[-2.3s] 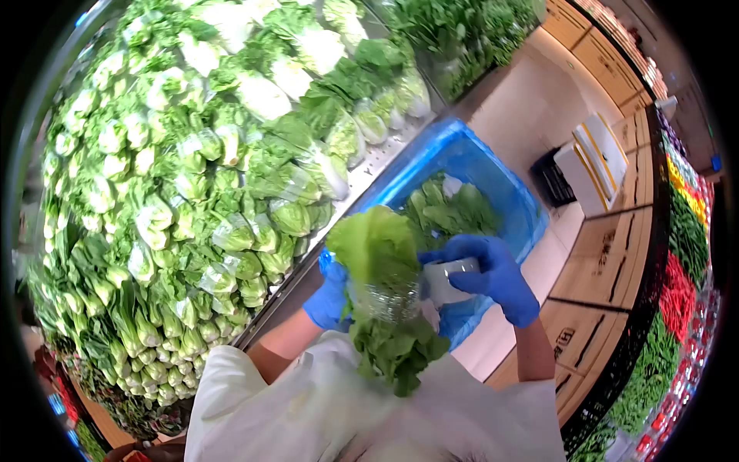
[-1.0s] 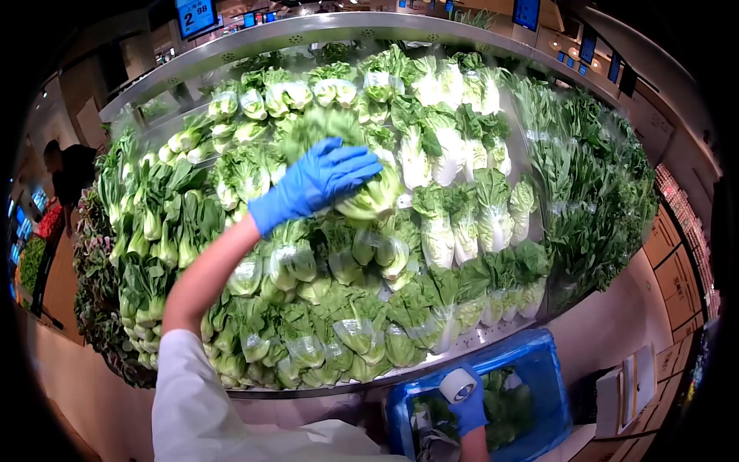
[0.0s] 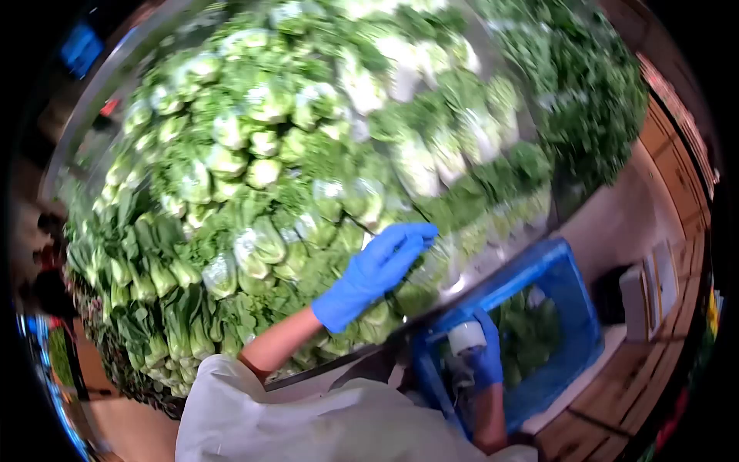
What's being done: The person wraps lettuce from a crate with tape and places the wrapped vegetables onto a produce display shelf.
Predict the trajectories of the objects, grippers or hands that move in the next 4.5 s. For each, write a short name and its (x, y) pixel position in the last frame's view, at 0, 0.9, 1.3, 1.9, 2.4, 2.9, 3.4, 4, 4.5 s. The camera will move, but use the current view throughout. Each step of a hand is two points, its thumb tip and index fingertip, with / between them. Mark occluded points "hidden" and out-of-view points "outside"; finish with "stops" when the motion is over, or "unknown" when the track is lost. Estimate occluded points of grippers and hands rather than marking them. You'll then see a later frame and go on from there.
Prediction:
green lettuce head: hidden (484, 331) (480, 332) (501, 350) (503, 372) (481, 368) (457, 368) (498, 421) (491, 422)
roll of clear tape: (466, 338) (504, 410) (501, 407) (520, 393) (512, 395) (500, 398) (553, 395) (527, 368) (524, 375)
left hand: (415, 243)/(427, 230) (482, 317)/(464, 307) (493, 329)/(475, 320) (503, 366)/(509, 340) (529, 357)/(530, 340) (483, 386)/(488, 348) (461, 359)/(473, 348) (480, 437)/(519, 381) (479, 441)/(514, 387)
right hand: (471, 332)/(470, 315) (508, 402)/(508, 397) (496, 408)/(505, 395) (526, 379)/(523, 379) (521, 379)/(515, 369) (514, 379)/(502, 374) (573, 397)/(567, 367) (544, 390)/(550, 370) (528, 383)/(533, 375)

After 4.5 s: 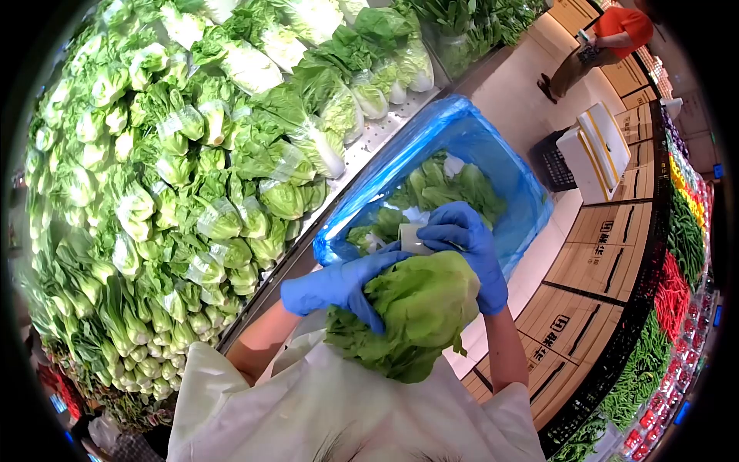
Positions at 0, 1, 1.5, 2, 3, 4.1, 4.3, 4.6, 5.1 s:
green lettuce head: (406, 312) (402, 287) (400, 268) (378, 263) (363, 231) (376, 237) (380, 240) (376, 236) (365, 256)
roll of clear tape: (416, 238) (385, 218) (367, 230) (432, 205) (369, 241) (396, 246) (390, 246) (386, 244) (389, 267)
left hand: (383, 340)/(414, 258) (376, 309)/(389, 239) (382, 275)/(393, 240) (356, 279)/(368, 230) (359, 238)/(338, 199) (362, 232)/(359, 205) (362, 234)/(351, 207) (374, 237)/(353, 203) (348, 246)/(363, 221)
right hand: (428, 247)/(428, 235) (419, 241)/(406, 228) (417, 233)/(398, 224) (439, 205)/(430, 200) (355, 249)/(379, 234) (384, 258)/(397, 245) (372, 258)/(395, 239) (362, 257)/(397, 233) (379, 260)/(391, 262)

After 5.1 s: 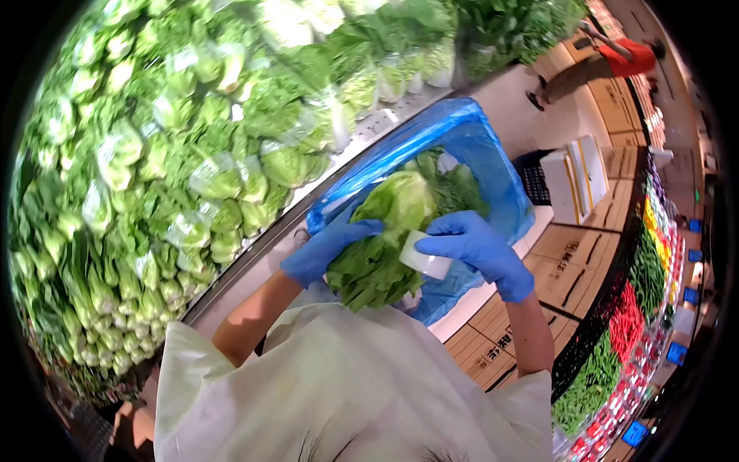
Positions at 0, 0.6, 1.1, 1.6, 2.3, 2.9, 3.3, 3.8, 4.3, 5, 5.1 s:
green lettuce head: (385, 239) (408, 269) (412, 302) (418, 296) (387, 256) (403, 287) (385, 292) (371, 277) (386, 284) (379, 293) (376, 286)
roll of clear tape: (426, 254) (447, 301) (426, 257) (424, 241) (446, 283) (426, 258) (416, 244) (408, 272) (401, 308) (418, 214) (413, 212)
left hand: (384, 227)/(391, 204) (402, 251)/(415, 235) (414, 289)/(422, 284) (424, 278)/(427, 271) (397, 246)/(405, 239) (411, 282)/(422, 250) (382, 281)/(393, 253) (390, 253)/(403, 241) (389, 276)/(398, 246) (389, 287)/(398, 248) (387, 280)/(391, 238)
right hand: (421, 247)/(425, 249) (445, 319)/(453, 313) (447, 265)/(425, 266) (455, 223)/(424, 239) (455, 298)/(436, 286) (416, 316)/(401, 299) (433, 250)/(409, 246) (423, 300)/(401, 270) (404, 325)/(397, 291) (431, 239)/(399, 217) (425, 238)/(392, 216)

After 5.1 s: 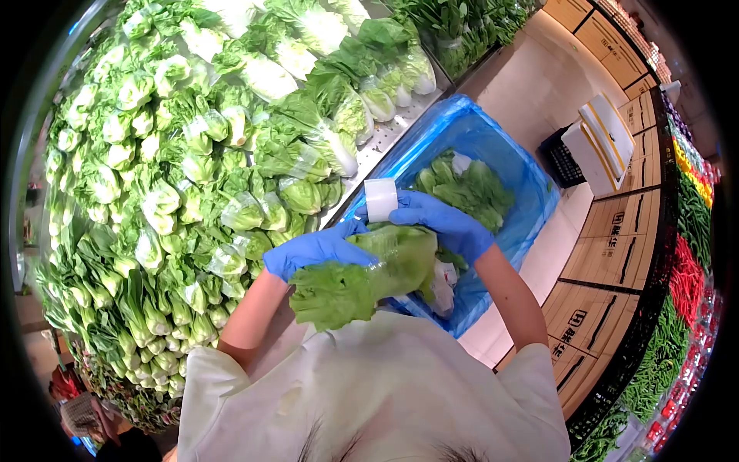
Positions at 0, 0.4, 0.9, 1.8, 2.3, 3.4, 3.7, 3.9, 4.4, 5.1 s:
green lettuce head: (367, 273) (362, 276) (379, 256) (360, 244) (306, 189) (77, 180) (91, 163) stops
roll of clear tape: (381, 199) (357, 225) (418, 253) (410, 224) hidden (267, 217) (275, 197) (278, 197) (281, 197) (379, 218)
left hand: (370, 263)/(378, 229) (373, 256)/(386, 227) (355, 241)/(377, 219) (333, 219)/(361, 212) (273, 192)/(304, 169) (68, 184)/(76, 165) (87, 177)/(87, 148) (97, 180)/(82, 146) (106, 164)/(88, 141) (377, 232)/(363, 199)
right hand: (393, 217)/(369, 208) (373, 252)/(351, 233) (413, 270)/(410, 254) (402, 226)/(405, 205) (408, 223)/(405, 213) (268, 197)/(260, 214) (272, 180)/(268, 197) (277, 180)/(271, 194) (287, 178)/(277, 186) (395, 216)/(379, 216)

